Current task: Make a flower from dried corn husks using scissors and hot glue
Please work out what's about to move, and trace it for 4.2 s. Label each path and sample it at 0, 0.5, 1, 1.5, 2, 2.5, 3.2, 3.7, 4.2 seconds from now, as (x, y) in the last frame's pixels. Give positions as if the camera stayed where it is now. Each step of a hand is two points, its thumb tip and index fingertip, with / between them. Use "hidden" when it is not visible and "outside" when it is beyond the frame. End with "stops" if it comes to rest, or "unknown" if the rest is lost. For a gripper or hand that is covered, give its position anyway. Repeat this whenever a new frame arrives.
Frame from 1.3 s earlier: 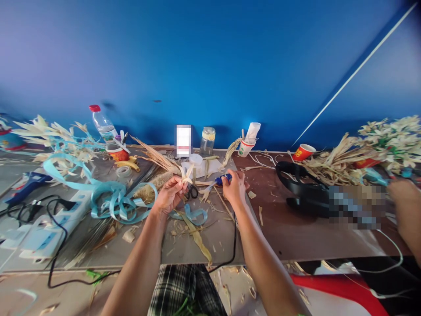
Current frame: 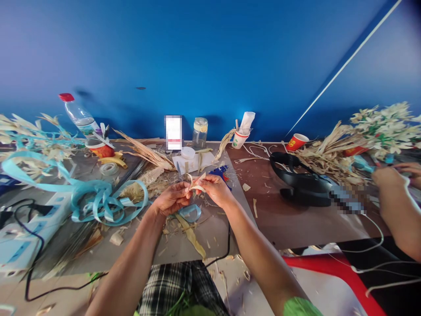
left hand: (190, 191)/(191, 189) (191, 190)/(187, 188) (192, 184)/(188, 187) (193, 185)/(187, 170) (193, 182)/(189, 168) stops

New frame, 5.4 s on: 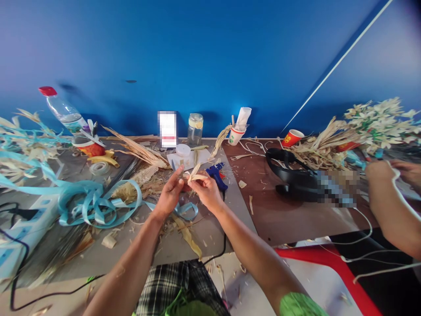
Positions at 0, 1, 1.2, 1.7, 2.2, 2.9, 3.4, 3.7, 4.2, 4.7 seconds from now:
left hand: (185, 181)/(186, 169) (188, 182)/(189, 190) (188, 184)/(190, 192) (191, 187)/(192, 195) (185, 183)/(190, 189) (187, 184)/(187, 185) (191, 186)/(193, 183) (185, 182)/(182, 169) (189, 184)/(191, 180) (183, 183)/(187, 187)

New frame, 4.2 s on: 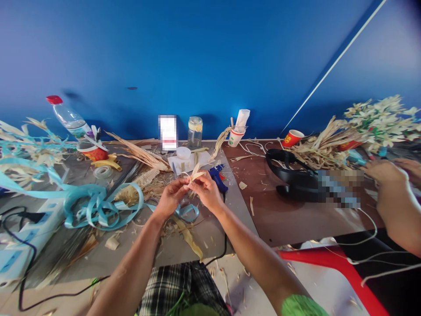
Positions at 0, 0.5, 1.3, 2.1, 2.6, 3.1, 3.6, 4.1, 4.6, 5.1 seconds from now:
corn husk flower: (194, 176) (189, 178) (191, 182) (195, 185) (190, 181) (195, 185) (195, 179) (193, 184) (193, 189) (189, 179)
left hand: (189, 186)/(191, 182) (183, 185)/(187, 189) (190, 188)/(191, 193) (192, 189)/(193, 190) (185, 185)/(186, 185) (190, 190)/(193, 184) (181, 183)/(179, 170) (187, 186)/(191, 185) (187, 190)/(193, 187) (184, 186)/(185, 182)
right hand: (189, 184)/(188, 182) (191, 192)/(188, 182) (189, 186)/(190, 188) (191, 189)/(190, 171) (203, 177)/(197, 177) (199, 179)/(198, 184) (204, 172)/(200, 176) (196, 178)/(194, 184) (197, 178)/(197, 187) (197, 178)/(190, 179)

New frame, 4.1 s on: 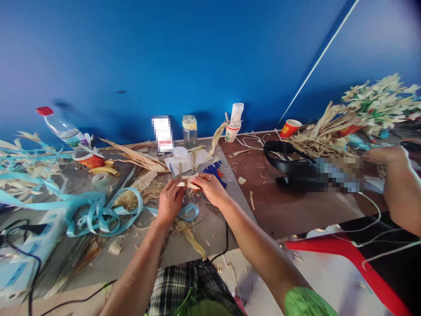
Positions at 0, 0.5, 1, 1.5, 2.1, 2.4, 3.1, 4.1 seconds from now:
corn husk flower: (189, 183) (190, 189) (185, 180) (180, 175) (162, 173) stops
left hand: (184, 187)/(188, 185) (185, 190)/(190, 187) (181, 187)/(183, 183) (177, 183)/(177, 188) (164, 178)/(169, 176) (164, 178)/(170, 176) (162, 178)/(166, 177) (164, 178)/(169, 178)
right hand: (192, 178)/(191, 184) (193, 178)/(194, 186) (192, 178)/(187, 179) (194, 178)/(194, 175) (203, 168)/(201, 176) (202, 172)/(199, 170) (200, 185)/(194, 181) (188, 144)/(191, 144)

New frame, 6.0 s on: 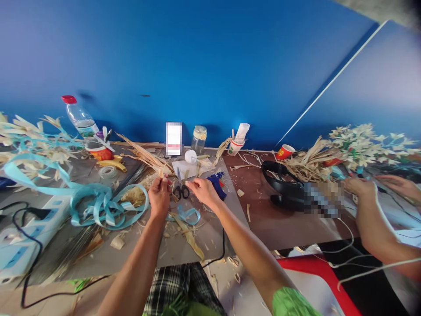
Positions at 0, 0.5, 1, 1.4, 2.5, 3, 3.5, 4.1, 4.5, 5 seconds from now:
corn husk flower: (163, 173) (165, 173) (168, 173) (171, 174) (171, 177) (148, 177) (149, 176) (148, 175) (152, 176) (177, 183)
wide corn husk strip: hidden hidden hidden hidden (180, 179) (158, 168) (161, 169) (156, 175) (158, 176) (156, 180)
left hand: (167, 178)/(169, 176) (169, 178)/(170, 176) (173, 179)/(174, 178) (179, 180)/(178, 179) (185, 181)/(182, 183) (163, 176)/(158, 178) (164, 179)/(159, 180) (159, 182)/(155, 183) (159, 180)/(156, 180) (189, 184)/(188, 182)
right hand: (187, 184)/(191, 192) (194, 186)/(190, 180) (196, 184)/(191, 179) (192, 191)/(189, 185) (199, 179)/(198, 174) (184, 195)/(181, 191) (176, 205)/(177, 204) (173, 217)/(172, 213) (187, 189)/(187, 188) (193, 185)/(195, 179)

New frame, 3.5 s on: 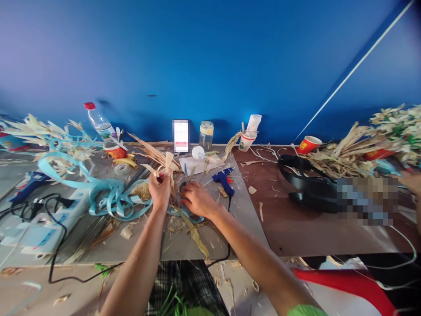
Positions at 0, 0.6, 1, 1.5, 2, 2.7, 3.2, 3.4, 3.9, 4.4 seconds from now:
corn husk flower: (155, 171) (154, 171) (158, 171) (181, 177) (181, 176) (172, 172) (173, 171) stops
small white plastic cup: (198, 153) (198, 153) (198, 153) (198, 153) (198, 153) (198, 153) (193, 163) (194, 158) stops
wide corn husk strip: (168, 165) (163, 171) (165, 172) (163, 176) stops
left hand: (169, 174)/(165, 176) (165, 177)/(161, 178) (164, 174)/(162, 175) (191, 178)/(192, 177) (190, 177)/(190, 185) (181, 174)/(181, 183) stops
right hand: (181, 200)/(182, 199) (178, 212)/(177, 208) (192, 184)/(192, 183) (196, 179)/(199, 174) (205, 171)/(201, 172) (206, 172)/(208, 167) (196, 165)/(191, 156) (193, 157)/(194, 156) (200, 152)/(200, 156) (202, 158)/(195, 154)

